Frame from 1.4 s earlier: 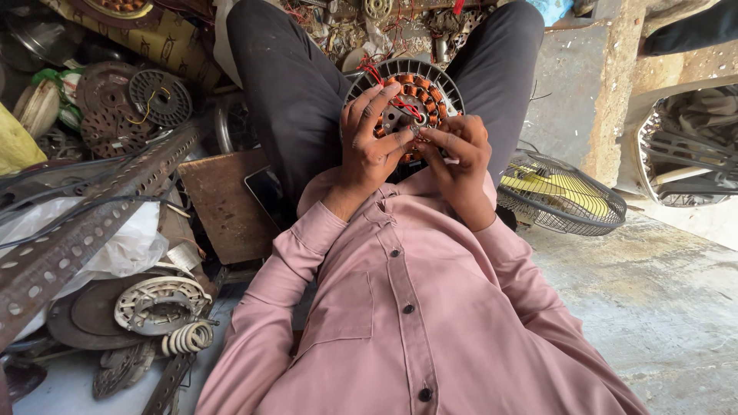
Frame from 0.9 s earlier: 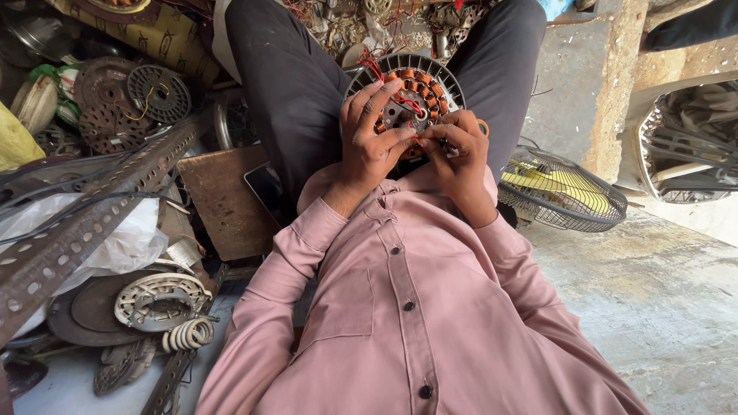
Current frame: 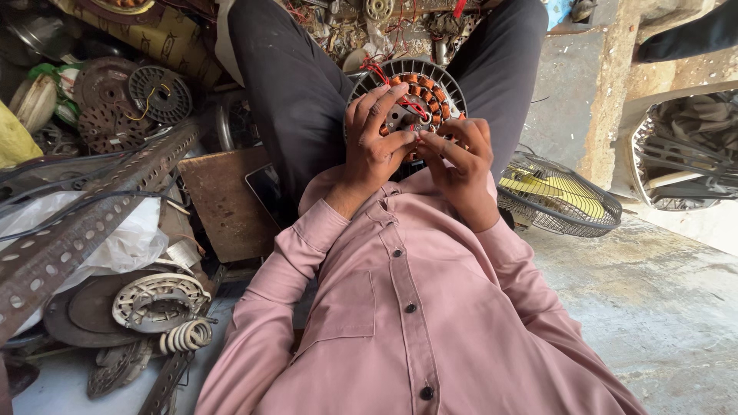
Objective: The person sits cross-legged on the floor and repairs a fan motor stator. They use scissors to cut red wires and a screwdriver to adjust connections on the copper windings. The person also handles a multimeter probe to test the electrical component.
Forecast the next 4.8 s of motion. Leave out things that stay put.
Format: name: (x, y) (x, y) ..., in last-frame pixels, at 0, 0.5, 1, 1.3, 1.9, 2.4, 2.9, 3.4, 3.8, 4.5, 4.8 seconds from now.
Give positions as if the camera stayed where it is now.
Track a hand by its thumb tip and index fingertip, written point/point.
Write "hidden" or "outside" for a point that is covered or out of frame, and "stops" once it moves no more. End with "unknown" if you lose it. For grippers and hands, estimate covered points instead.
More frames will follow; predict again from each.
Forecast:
fan motor stator with copper windings: (407, 116) (409, 116) (408, 117) (415, 110) (424, 95) (418, 107) (405, 117) (405, 114) (405, 113) (415, 105) (415, 105)
left hand: (417, 139)/(413, 135) (420, 142)/(412, 131) (408, 144)/(406, 137) (421, 126)/(422, 106) (445, 127)/(459, 118) (441, 135)/(445, 137) (415, 145)/(404, 115) (416, 126)/(418, 108) (392, 134)/(384, 127) outside outside
right hand: (419, 147)/(422, 132) (429, 150)/(438, 129) (411, 149)/(429, 130) (422, 136)/(428, 133) (431, 148)/(427, 136) (427, 150)/(429, 139) (466, 137)/(480, 107) (452, 142)/(463, 108) (446, 141)/(461, 123) (462, 51)/(469, 31) (476, 80)/(482, 71)

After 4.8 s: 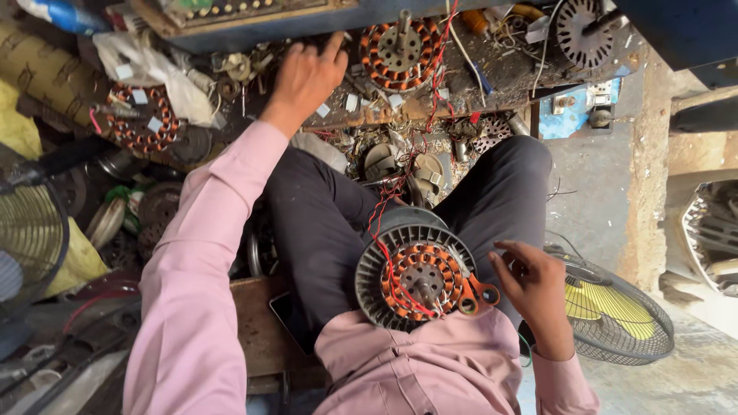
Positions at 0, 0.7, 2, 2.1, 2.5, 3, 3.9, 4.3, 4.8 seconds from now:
orange-handled scissors: (474, 289) (474, 289) (487, 290) (488, 293) (464, 405) (414, 390) (410, 398) (418, 400) (425, 398)
white insulating sleeve: (345, 37) (347, 48) (354, 218) (363, 255) (392, 377) (395, 398) outside (390, 398) (403, 410)
left hand: (324, 65)/(327, 62) (337, 64)/(337, 68) (341, 226)/(340, 220) (349, 258)/(347, 250) (375, 375)/(369, 365) (377, 405)/(377, 391) outside (389, 403)/(386, 392) (399, 412)/(392, 401)
right hand: (493, 256)/(499, 246) (502, 260)/(506, 250) (483, 318)/(498, 290) (486, 314)/(502, 286) outside/(454, 390) outside/(405, 393) outside/(404, 412) outside/(410, 412) outside

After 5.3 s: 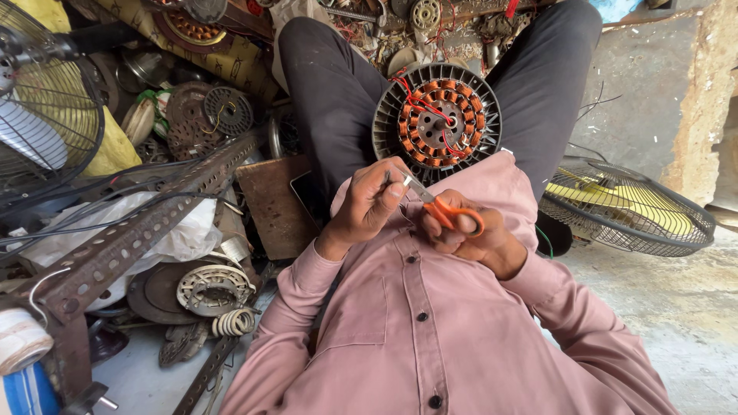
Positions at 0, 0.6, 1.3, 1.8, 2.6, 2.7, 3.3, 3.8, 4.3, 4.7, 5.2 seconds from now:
orange-handled scissors: (436, 206) (435, 201) (429, 201) (435, 190) (418, 201) (419, 201) (418, 208) (423, 204) (481, 191) (476, 135) (479, 112)
white insulating sleeve: (407, 181) (400, 182) (405, 172) (409, 165) (410, 165) (400, 169) (392, 173) (399, 176) (399, 155) (397, 124) (393, 126)
short white sleeve piece: hidden hidden hidden hidden hidden (407, 160) hidden hidden hidden (413, 133) (413, 133)
left hand: (402, 184)/(397, 190) (392, 180)/(391, 182) (398, 170)/(396, 177) (396, 173)/(397, 175) (395, 174)/(399, 178) (389, 170)/(397, 176) (390, 175)/(392, 186) (396, 174)/(392, 188) (400, 164)/(395, 167) (416, 143)/(405, 131) (417, 149)/(404, 127)
right hand: (470, 220)/(442, 227) (467, 219)/(440, 213) (437, 232)/(437, 210) (435, 213)/(432, 201) (424, 231)/(419, 217) (424, 231)/(422, 216) (423, 238)/(421, 227) (442, 224)/(420, 224) (490, 214)/(480, 186) (471, 151)/(492, 143) (469, 153)/(480, 146)

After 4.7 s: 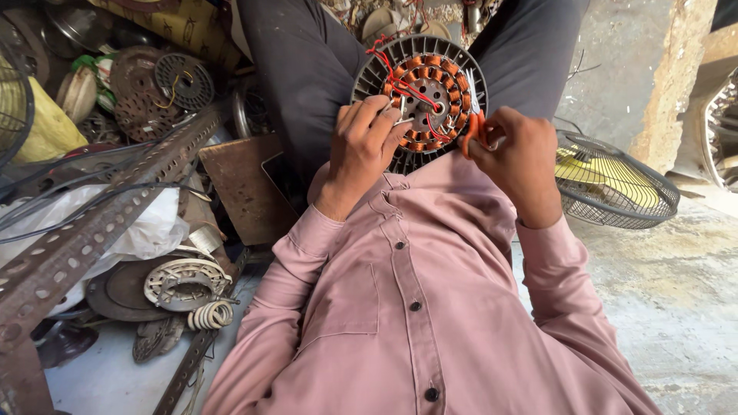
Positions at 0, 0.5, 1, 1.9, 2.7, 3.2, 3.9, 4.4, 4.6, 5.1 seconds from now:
orange-handled scissors: (475, 120) (477, 90) (464, 94) stops
white insulating sleeve: (389, 106) (385, 109) (409, 145) (470, 136) (449, 134) (446, 132) (441, 132) (439, 132) (437, 132) hidden
left hand: (410, 127)/(397, 114) (411, 134)/(397, 110) (414, 157)/(390, 109) (418, 130)/(425, 117) (422, 132)/(430, 116) (420, 132)/(428, 119) (424, 130)/(432, 116) (429, 131)/(434, 121) stops
right hand: (466, 135)/(489, 127) (464, 137)/(476, 129) (443, 159)/(443, 141) (465, 140)/(469, 130) (457, 135)/(456, 132) (453, 132)/(453, 128) (448, 135)/(450, 129) stops

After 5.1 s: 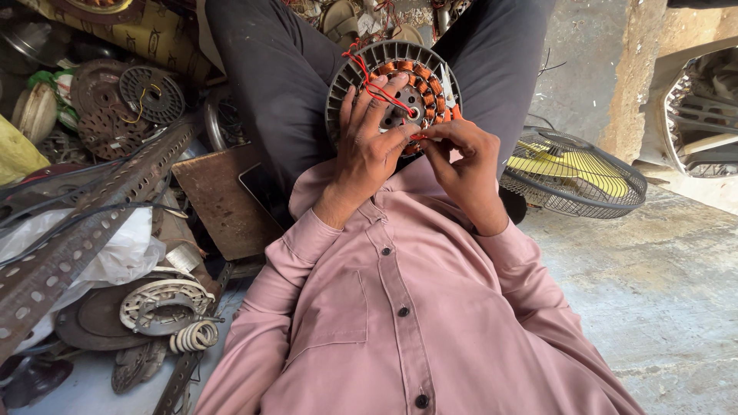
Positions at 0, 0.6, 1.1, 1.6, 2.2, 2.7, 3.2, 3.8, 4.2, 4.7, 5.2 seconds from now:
left hand: (410, 136)/(416, 126) (409, 124)/(410, 94) (405, 119)/(412, 96) (402, 121)/(409, 101) (410, 132)/(418, 125) (415, 130)/(421, 121) (407, 134)/(411, 123) (400, 132)/(412, 123) (407, 136)/(419, 117) (401, 134)/(411, 123) (405, 135)/(408, 126)
right hand: (424, 138)/(425, 132) (435, 123)/(435, 117) (424, 122)/(419, 110) (414, 124)/(418, 111) (422, 140)/(425, 135) (421, 137)/(423, 133) (436, 133)/(437, 132) (427, 136)/(428, 135) (432, 144)/(436, 135) (423, 134)/(428, 133) (419, 132)/(424, 132)

